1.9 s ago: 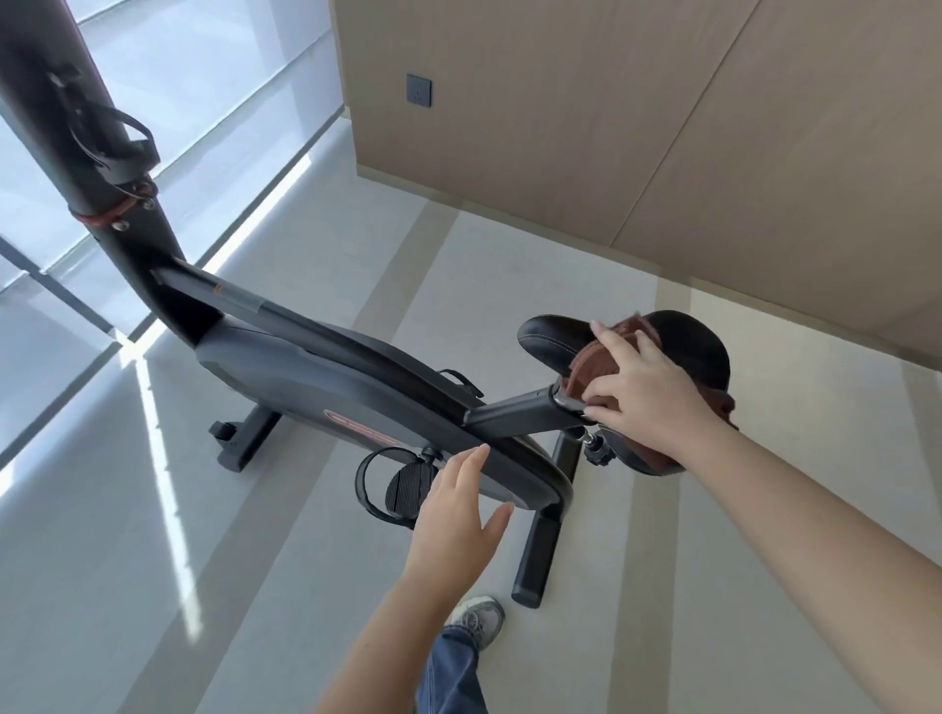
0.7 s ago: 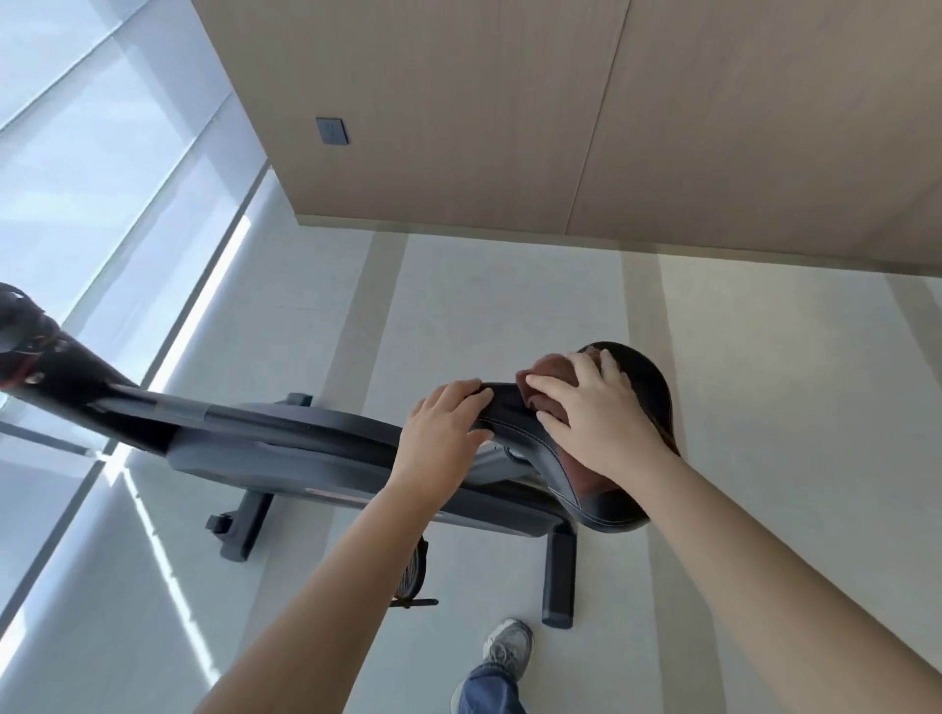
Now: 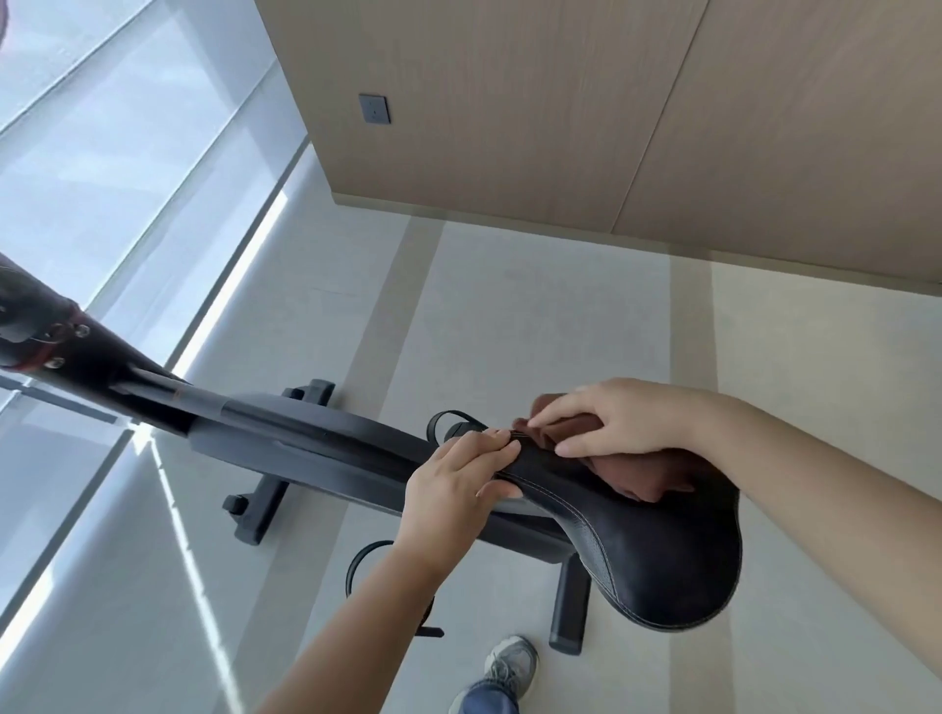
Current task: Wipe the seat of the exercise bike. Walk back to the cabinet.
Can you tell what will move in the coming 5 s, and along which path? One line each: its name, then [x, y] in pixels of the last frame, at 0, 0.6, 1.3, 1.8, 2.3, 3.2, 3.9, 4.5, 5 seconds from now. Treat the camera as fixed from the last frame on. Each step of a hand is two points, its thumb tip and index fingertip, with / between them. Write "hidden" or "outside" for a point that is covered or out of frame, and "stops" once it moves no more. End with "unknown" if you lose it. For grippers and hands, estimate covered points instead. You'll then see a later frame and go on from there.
brown rag: [626, 459] [636, 467] [660, 484] [664, 496] [657, 515] outside hidden hidden hidden
left hand: [517, 481]/[514, 446] [512, 478]/[511, 444] [517, 480]/[518, 440] [514, 484]/[517, 438] [523, 499]/[534, 443] outside unknown
right hand: [554, 449]/[523, 427] [563, 424]/[554, 414] [594, 482]/[602, 439] [599, 514]/[614, 460] [609, 560]/[613, 509] outside unknown

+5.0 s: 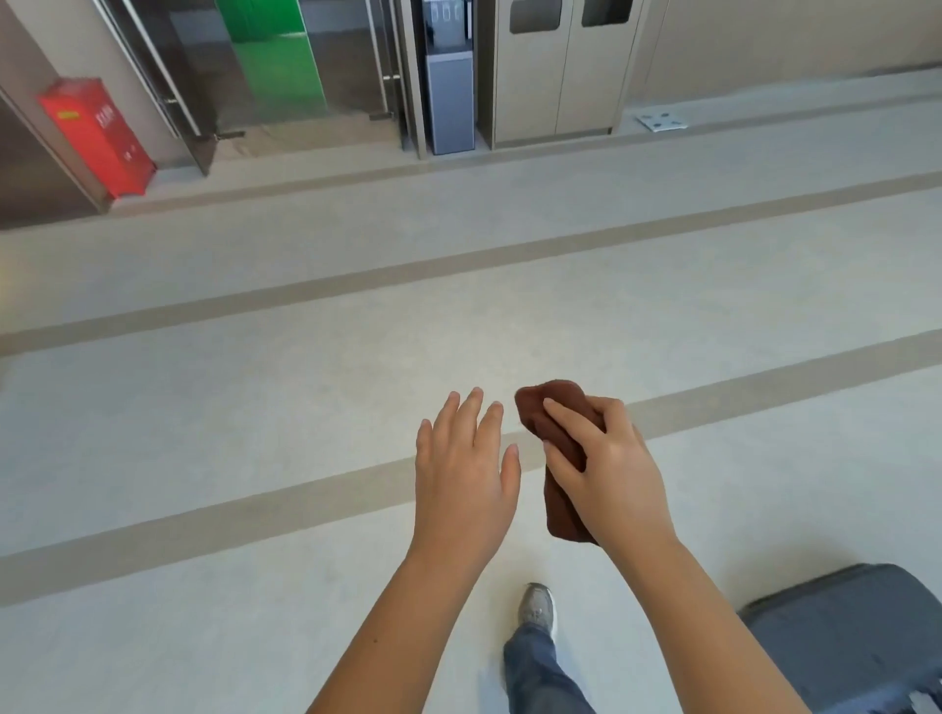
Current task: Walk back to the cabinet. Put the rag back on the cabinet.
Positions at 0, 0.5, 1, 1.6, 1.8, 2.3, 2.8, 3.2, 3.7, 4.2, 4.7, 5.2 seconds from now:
brown rag: [559, 449] [542, 223] [479, 102] [526, 39] [530, 27] outside outside outside outside outside outside outside
left hand: [503, 450]/[492, 412] [507, 221]/[498, 202] [448, 107]/[444, 93] [506, 32]/[504, 23] [511, 27]/[509, 18] outside outside outside outside outside outside outside
right hand: [550, 444]/[547, 399] [532, 219]/[531, 197] [472, 98]/[475, 82] [521, 37]/[523, 25] [525, 25]/[527, 14] outside outside outside outside outside outside outside

